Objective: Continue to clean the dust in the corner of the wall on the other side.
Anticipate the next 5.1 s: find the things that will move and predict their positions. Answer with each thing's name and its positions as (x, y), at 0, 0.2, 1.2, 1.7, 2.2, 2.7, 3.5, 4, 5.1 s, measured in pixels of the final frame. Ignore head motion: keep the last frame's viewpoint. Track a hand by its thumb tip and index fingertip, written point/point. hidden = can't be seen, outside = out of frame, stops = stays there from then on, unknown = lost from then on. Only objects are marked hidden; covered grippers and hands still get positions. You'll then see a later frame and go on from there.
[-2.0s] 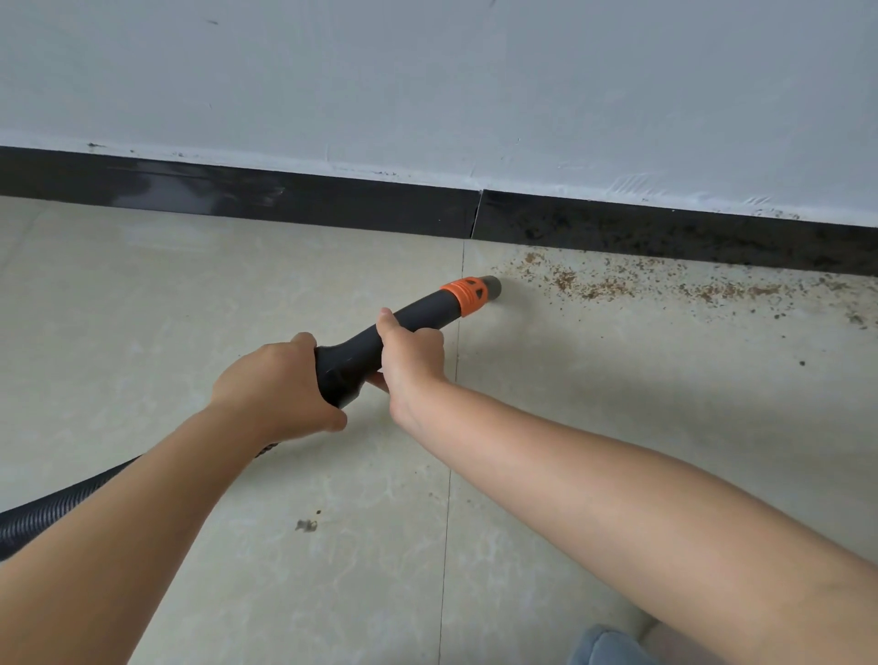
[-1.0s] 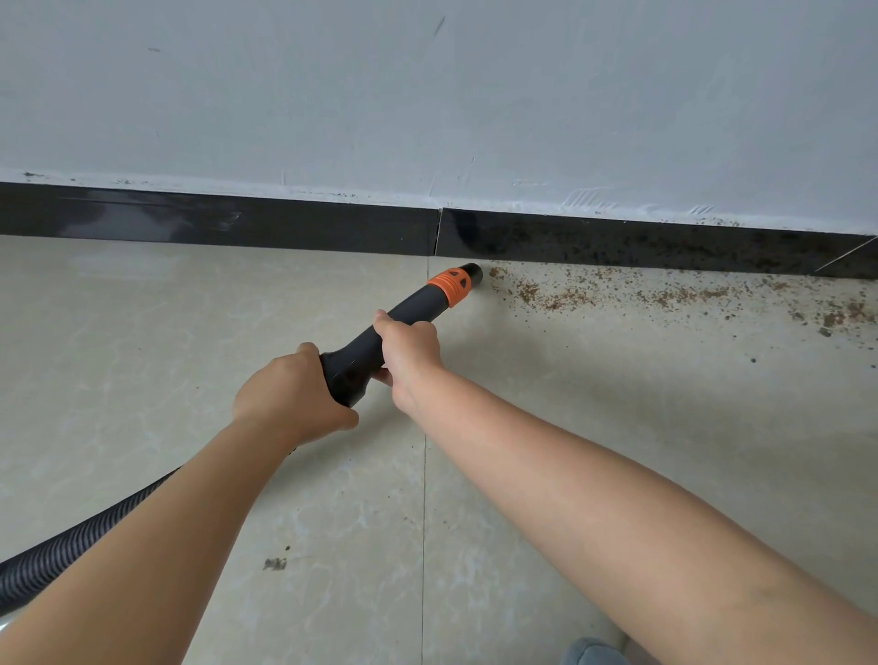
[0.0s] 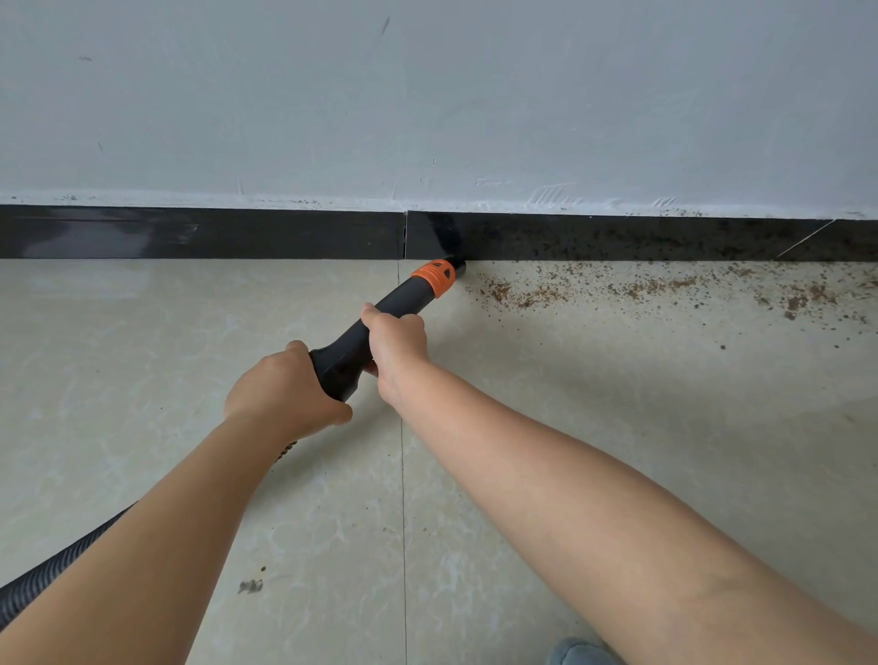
black vacuum hose with orange-collared nozzle: (339, 365) (350, 356) (291, 379) (212, 402) (265, 371) (336, 345) (179, 385) (248, 367) (319, 361)
left hand: (336, 409)/(308, 377) (348, 402)/(317, 370) (288, 424)/(262, 386) (214, 444)/(178, 413) (265, 403)/(235, 367) (339, 371)/(306, 335) (143, 447)/(125, 394) (225, 407)/(199, 358) (299, 396)/(286, 348)
right hand: (361, 313)/(388, 319) (371, 307)/(397, 314) (317, 328)/(354, 332) (231, 342)/(265, 345) (292, 317)/(323, 319) (364, 297)/(390, 303) (206, 341)/(253, 340) (266, 318)/(300, 317) (352, 320)/(379, 331)

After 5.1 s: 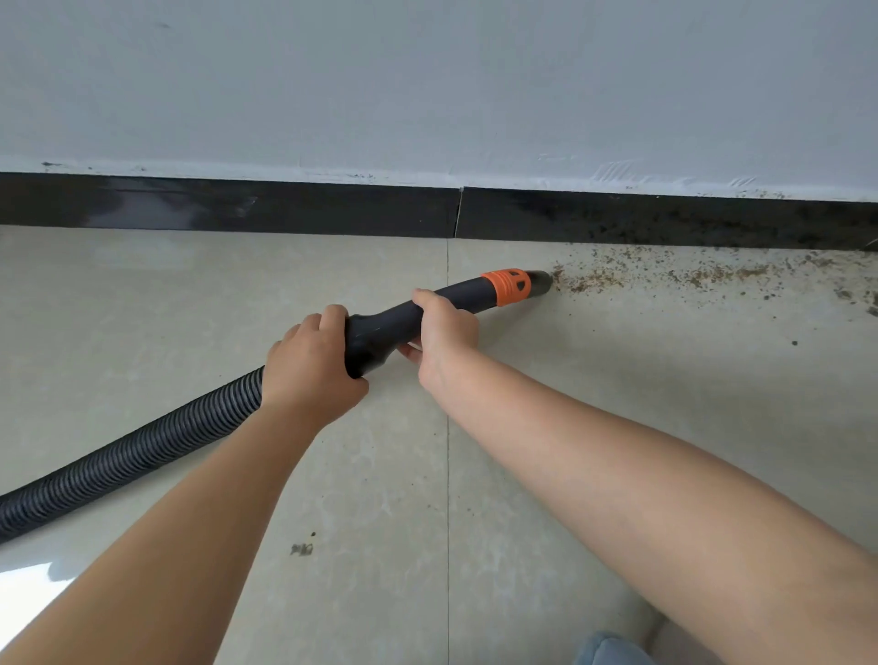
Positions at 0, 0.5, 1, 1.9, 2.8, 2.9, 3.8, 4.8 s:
black vacuum hose with orange-collared nozzle: (372, 337) (367, 322) (391, 302) (443, 288) (505, 281) (508, 282) (372, 306) (503, 304)
left hand: (352, 371)/(340, 323) (350, 358)/(341, 308) (376, 334)/(369, 286) (425, 320)/(419, 273) (485, 309)/(478, 266) (490, 310)/(481, 268) (360, 338)/(341, 292) (489, 329)/(472, 290)
right hand: (406, 298)/(429, 310) (417, 272)/(439, 293) (443, 256)/(462, 280) (491, 248)/(504, 278) (547, 244)/(550, 265) (548, 243)/(552, 265) (412, 256)/(424, 272) (539, 255)/(537, 268)

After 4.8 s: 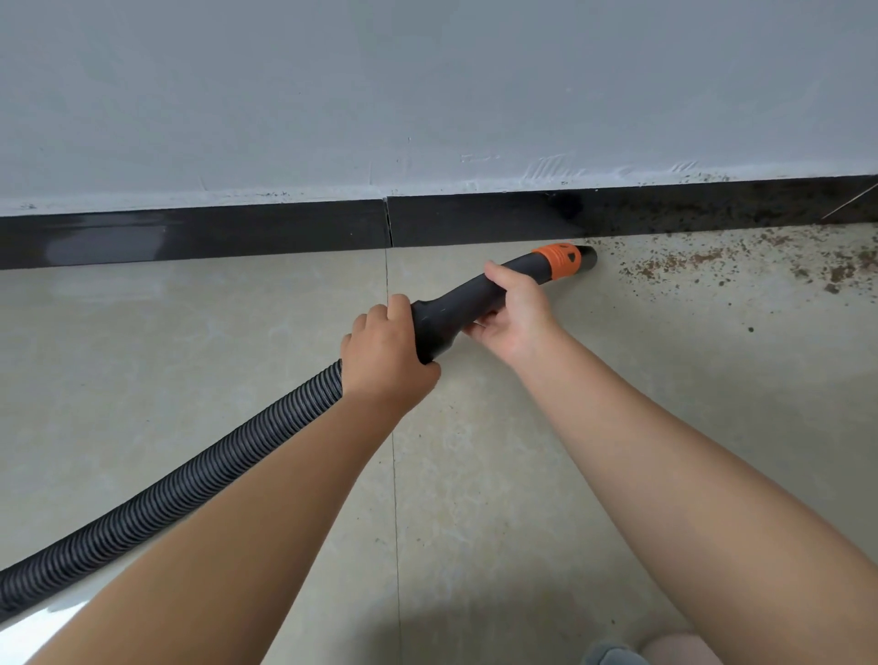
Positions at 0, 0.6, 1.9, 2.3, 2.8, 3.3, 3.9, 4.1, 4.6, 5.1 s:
black vacuum hose with orange-collared nozzle: (438, 321) (314, 356) (516, 292) (436, 314) (339, 339) (494, 293) (337, 319) (284, 339) (372, 335) (321, 348)
left hand: (423, 350)/(403, 310) (308, 392)/(277, 350) (507, 318)/(481, 276) (436, 347)/(408, 303) (335, 372)/(307, 334) (486, 319)/(460, 264) (329, 359)/(306, 310) (271, 374)/(259, 325) (355, 369)/(337, 332) (307, 384)/(295, 336)
right hand: (470, 267)/(475, 277) (353, 294)/(365, 295) (560, 239)/(550, 245) (488, 251)/(488, 257) (385, 280)/(385, 286) (532, 241)/(523, 252) (385, 276)/(395, 289) (333, 290)/(349, 303) (413, 288)/(414, 299) (371, 310)/(382, 326)

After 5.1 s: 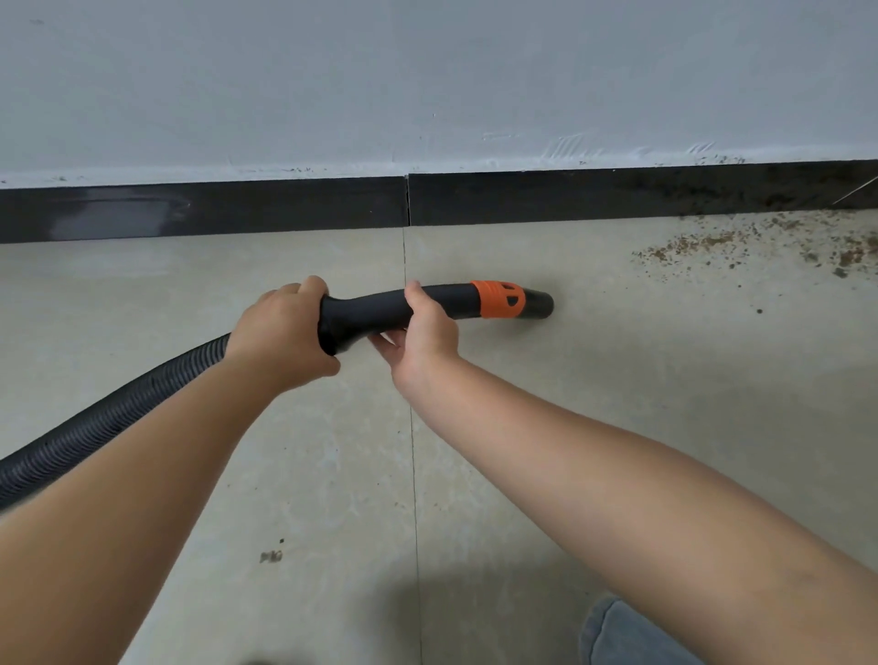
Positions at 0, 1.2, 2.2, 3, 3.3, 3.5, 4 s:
black vacuum hose with orange-collared nozzle: (346, 319) (501, 304) (531, 307) (567, 329) (573, 304) (576, 295) (596, 306)
left hand: (332, 354)/(322, 308) (494, 323)/(474, 293) (523, 331)/(507, 299) (558, 358)/(547, 316) (565, 335)/(549, 299) (567, 326)/(549, 290) (591, 333)/(576, 298)
right hand: (395, 283)/(403, 301) (549, 252)/(539, 267) (577, 255)/(561, 270) (616, 283)/(594, 300) (616, 251)/(593, 271) (617, 240)/(598, 258) (642, 251)/(620, 274)

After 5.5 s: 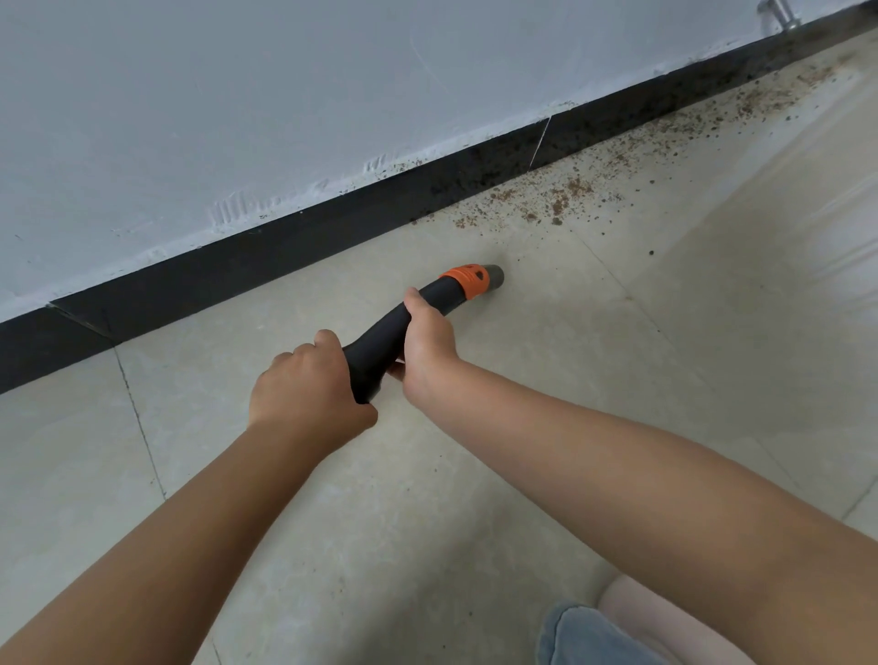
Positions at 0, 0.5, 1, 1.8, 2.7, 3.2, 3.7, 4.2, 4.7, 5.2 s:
black vacuum hose with orange-collared nozzle: (366, 362) (395, 359) (387, 329) (322, 336) (368, 335) (372, 334) (378, 363) (252, 411) (322, 346) (362, 320)
left hand: (362, 389)/(330, 363) (390, 391)/(359, 363) (386, 360)/(353, 336) (338, 368)/(285, 349) (394, 360)/(355, 333) (387, 362)/(352, 333) (396, 393)/(360, 371) (263, 451)/(227, 420) (329, 380)/(299, 350) (373, 350)/(347, 318)
right hand: (401, 293)/(406, 316) (427, 292)/(433, 313) (407, 257)/(413, 282) (336, 259)/(354, 277) (386, 250)/(389, 264) (370, 272)/(397, 277) (365, 303)/(392, 304) (244, 338)/(289, 336) (320, 281)/(350, 293) (380, 252)/(396, 269)

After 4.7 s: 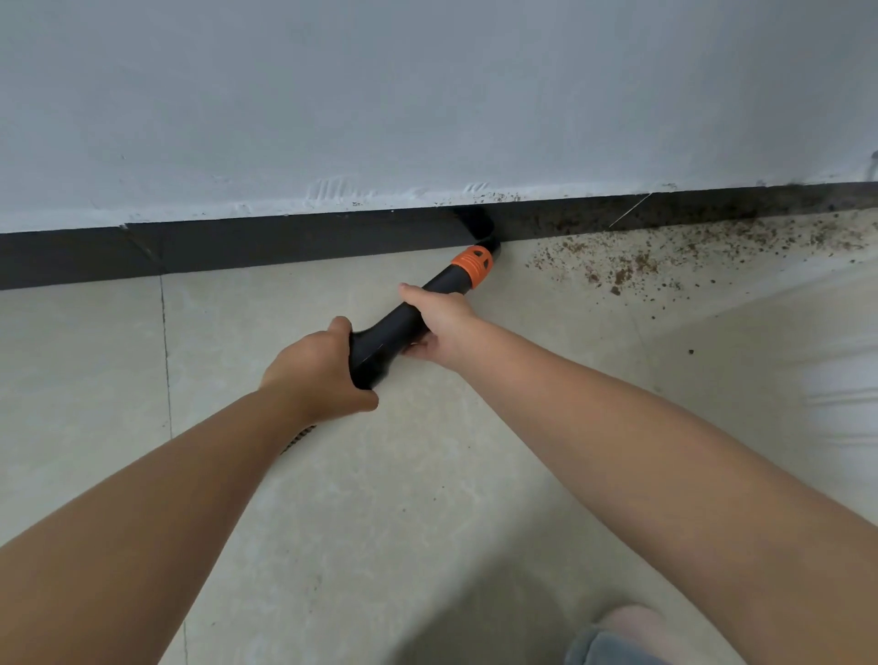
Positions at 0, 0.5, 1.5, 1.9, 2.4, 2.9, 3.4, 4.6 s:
black vacuum hose with orange-collared nozzle: (372, 351) (415, 336) (468, 325) (398, 354) (213, 399) (273, 355) (384, 316) (468, 310)
left hand: (370, 389)/(350, 350) (418, 370)/(403, 331) (466, 349)/(445, 312) (398, 380)/(375, 336) (212, 436)/(161, 393) (259, 389)/(224, 355) (375, 340)/(351, 305) (454, 343)/(442, 310)
right hand: (391, 288)/(410, 303) (453, 276)/(458, 292) (501, 268)/(496, 286) (444, 296)/(441, 307) (269, 342)/(286, 346) (316, 301)/(325, 311) (430, 269)/(428, 285) (511, 253)/(504, 273)

